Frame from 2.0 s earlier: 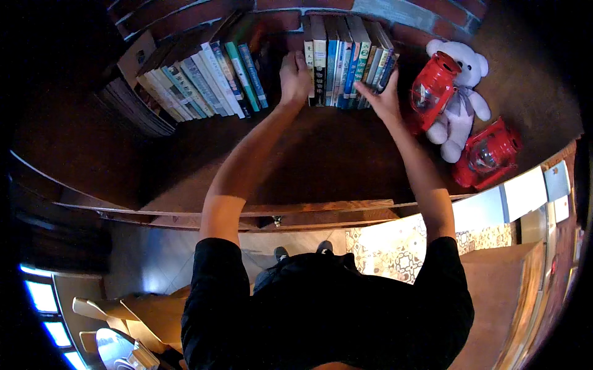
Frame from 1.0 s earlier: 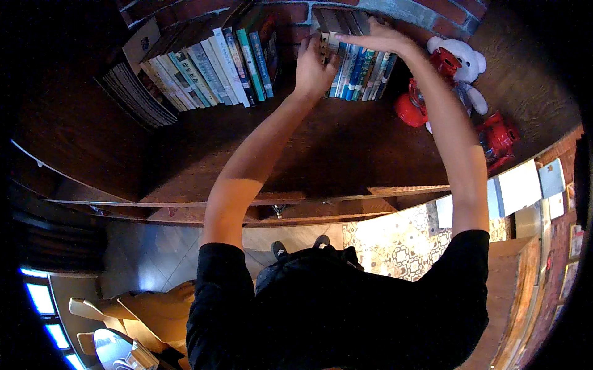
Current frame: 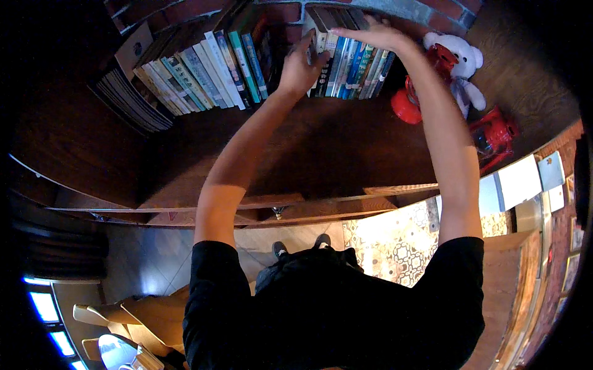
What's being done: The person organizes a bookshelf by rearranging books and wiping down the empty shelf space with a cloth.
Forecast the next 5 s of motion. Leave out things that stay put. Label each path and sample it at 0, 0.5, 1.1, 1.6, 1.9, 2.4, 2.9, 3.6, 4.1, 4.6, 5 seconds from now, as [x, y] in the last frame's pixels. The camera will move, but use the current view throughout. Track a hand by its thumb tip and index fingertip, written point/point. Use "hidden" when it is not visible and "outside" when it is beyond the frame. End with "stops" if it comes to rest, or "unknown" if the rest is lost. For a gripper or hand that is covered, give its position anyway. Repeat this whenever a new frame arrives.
dark book with a face on the cover: [229, 65] [229, 65] [229, 65] [229, 65] [224, 50] [222, 57] [222, 74] [186, 175] [175, 176] stops
bunch of white and teal books: [235, 68] [235, 68] [235, 68] [235, 68] [235, 68] [235, 68] [235, 68] [235, 68] [235, 68] [225, 62] [229, 58]
left hand: [327, 54]/[313, 33] [323, 58]/[315, 31] [313, 69]/[310, 36] [253, 66]/[249, 45] [236, 59]/[209, 50] [243, 71]/[213, 68] [242, 100]/[229, 109] [155, 182]/[168, 184] [156, 172]/[138, 168] [246, 67]/[202, 60] [254, 61]/[200, 66]

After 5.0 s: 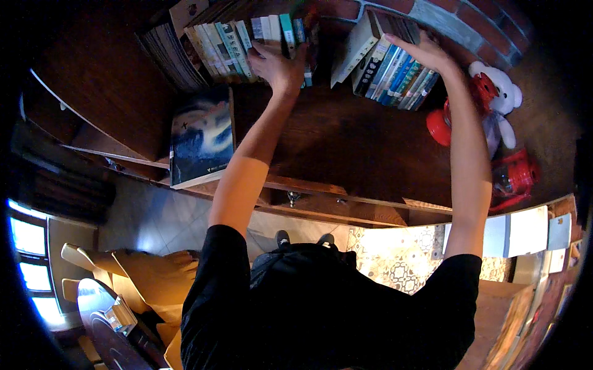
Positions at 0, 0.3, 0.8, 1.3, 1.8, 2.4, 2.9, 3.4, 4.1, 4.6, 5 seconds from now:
dark book with a face on the cover: [202, 137] [202, 137] [202, 137] [202, 137] [202, 137] [202, 137] [202, 137] [206, 142] [186, 123] [174, 82] [151, 98]
bunch of white and teal books: [281, 39] [301, 39] [335, 39] [346, 46] [342, 48] [335, 50] stops
left hand: [304, 48]/[251, 41] [319, 58]/[269, 37] [335, 61]/[301, 44] [353, 72]/[320, 45] [347, 60]/[317, 29] [175, 128]/[168, 116] [244, 59]/[209, 49] [177, 168]/[185, 171] [195, 160]/[183, 152] [184, 117]/[175, 116] [167, 128]/[156, 126]

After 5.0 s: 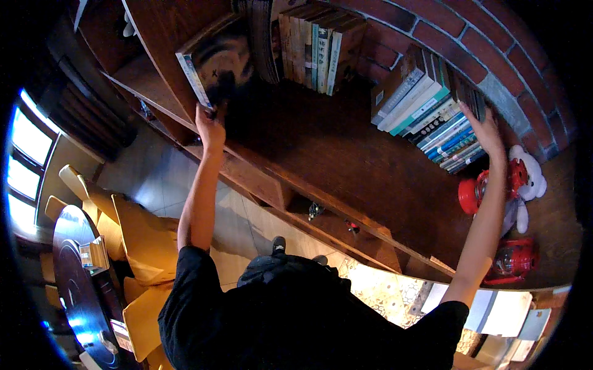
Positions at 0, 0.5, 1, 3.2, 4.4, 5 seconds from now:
bunch of cream and pale green books: [311, 53] [311, 53] [307, 52] [366, 77] stops
left hand: [224, 101]/[214, 95] [214, 109]/[199, 111] [312, 65]/[284, 46] [357, 64]/[351, 57] [347, 29]/[343, 32] [347, 33]/[346, 31]

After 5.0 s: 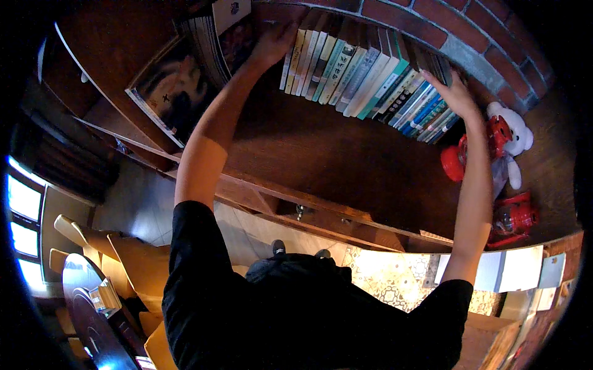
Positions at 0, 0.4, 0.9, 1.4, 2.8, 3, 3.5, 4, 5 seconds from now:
dark book with a face on the cover: [172, 92] [172, 92] [172, 92] [171, 85] [247, 35] [245, 38] [246, 41] [242, 40] [243, 53]
bunch of cream and pale green books: [321, 67] [319, 67] [317, 66] [318, 65] [318, 65] [318, 65] [318, 65] [318, 65] [309, 60]
left hand: [295, 28]/[295, 26] [298, 23]/[294, 19] [284, 32]/[278, 22] [177, 111]/[143, 115] [256, 58]/[247, 60] [256, 61]/[248, 60] [256, 74]/[243, 75] [256, 70]/[253, 83] [319, 89]/[269, 53]
right hand: [426, 76]/[446, 63] [427, 77]/[447, 66] [426, 74]/[442, 65] [430, 74]/[443, 68] [429, 77]/[448, 65] [428, 76]/[446, 66] [427, 75]/[446, 64] [428, 76]/[447, 66] [421, 129]/[440, 113]

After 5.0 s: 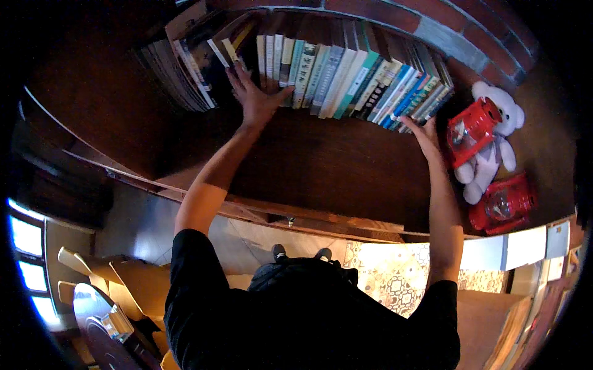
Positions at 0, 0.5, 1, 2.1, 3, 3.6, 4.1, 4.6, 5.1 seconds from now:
bunch of books with mostly blue spines: [406, 92] [404, 88] [404, 92] [397, 89] [394, 89] [395, 96] [388, 92] [397, 93] [399, 97]
bunch of white and teal books: [345, 80] [340, 76] [340, 77] [344, 75] [338, 76] [339, 77] [329, 76] [342, 79] [343, 78]
bunch of cream and pale green books: [276, 65] [275, 62] [280, 62] [289, 62] [281, 63] [295, 69] [283, 70] [297, 71] [298, 72]
left hand: [290, 92]/[234, 64] [293, 88]/[253, 61] [295, 84]/[260, 49] [339, 78]/[344, 58] [331, 46]/[329, 32] [382, 68]/[386, 50] [372, 120]/[339, 107] [414, 114]/[416, 86] [418, 87]/[422, 66]
right hand: [403, 120]/[422, 99] [402, 117]/[422, 97] [401, 119]/[421, 101] [396, 117]/[422, 98] [399, 116]/[417, 92] [396, 120]/[420, 90] [409, 105]/[425, 77] [402, 116]/[420, 84] [399, 117]/[415, 90]

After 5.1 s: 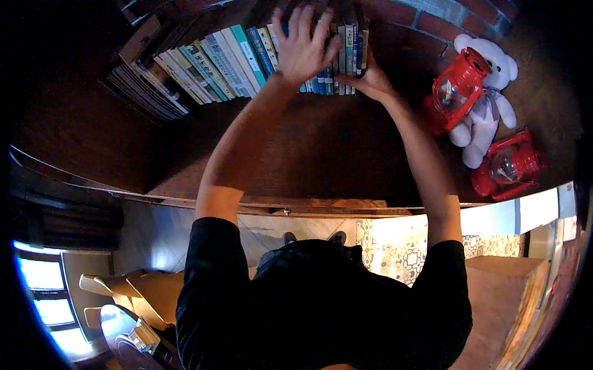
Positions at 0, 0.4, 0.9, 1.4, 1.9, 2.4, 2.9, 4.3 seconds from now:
bunch of books with mostly blue spines: [324, 55] [319, 58] [320, 57] [310, 61] [310, 61] [310, 61] hidden hidden
bunch of white and teal books: [239, 60] [231, 59] [238, 71] [231, 71] [231, 71] [231, 71] hidden hidden
bunch of cream and pale green books: [193, 74] [188, 76] [190, 77] [183, 87] [183, 87] [183, 87] hidden hidden
stack of books with a tan and blue cover: [144, 337] [144, 337] [144, 337] [144, 337] [144, 337] [144, 337] [144, 337] [161, 348]
left hand: [338, 36]/[329, 10] [323, 21]/[316, 2] [266, 29]/[260, 15] [272, 218]/[277, 213] [246, 259]/[248, 259] [248, 344]/[250, 341] outside [162, 352]/[180, 354]
right hand: [337, 78]/[350, 42] [327, 81]/[351, 37] [341, 87]/[357, 47] [371, 80]/[377, 64] [228, 272]/[219, 265] [246, 347]/[249, 348] outside [155, 348]/[159, 345]

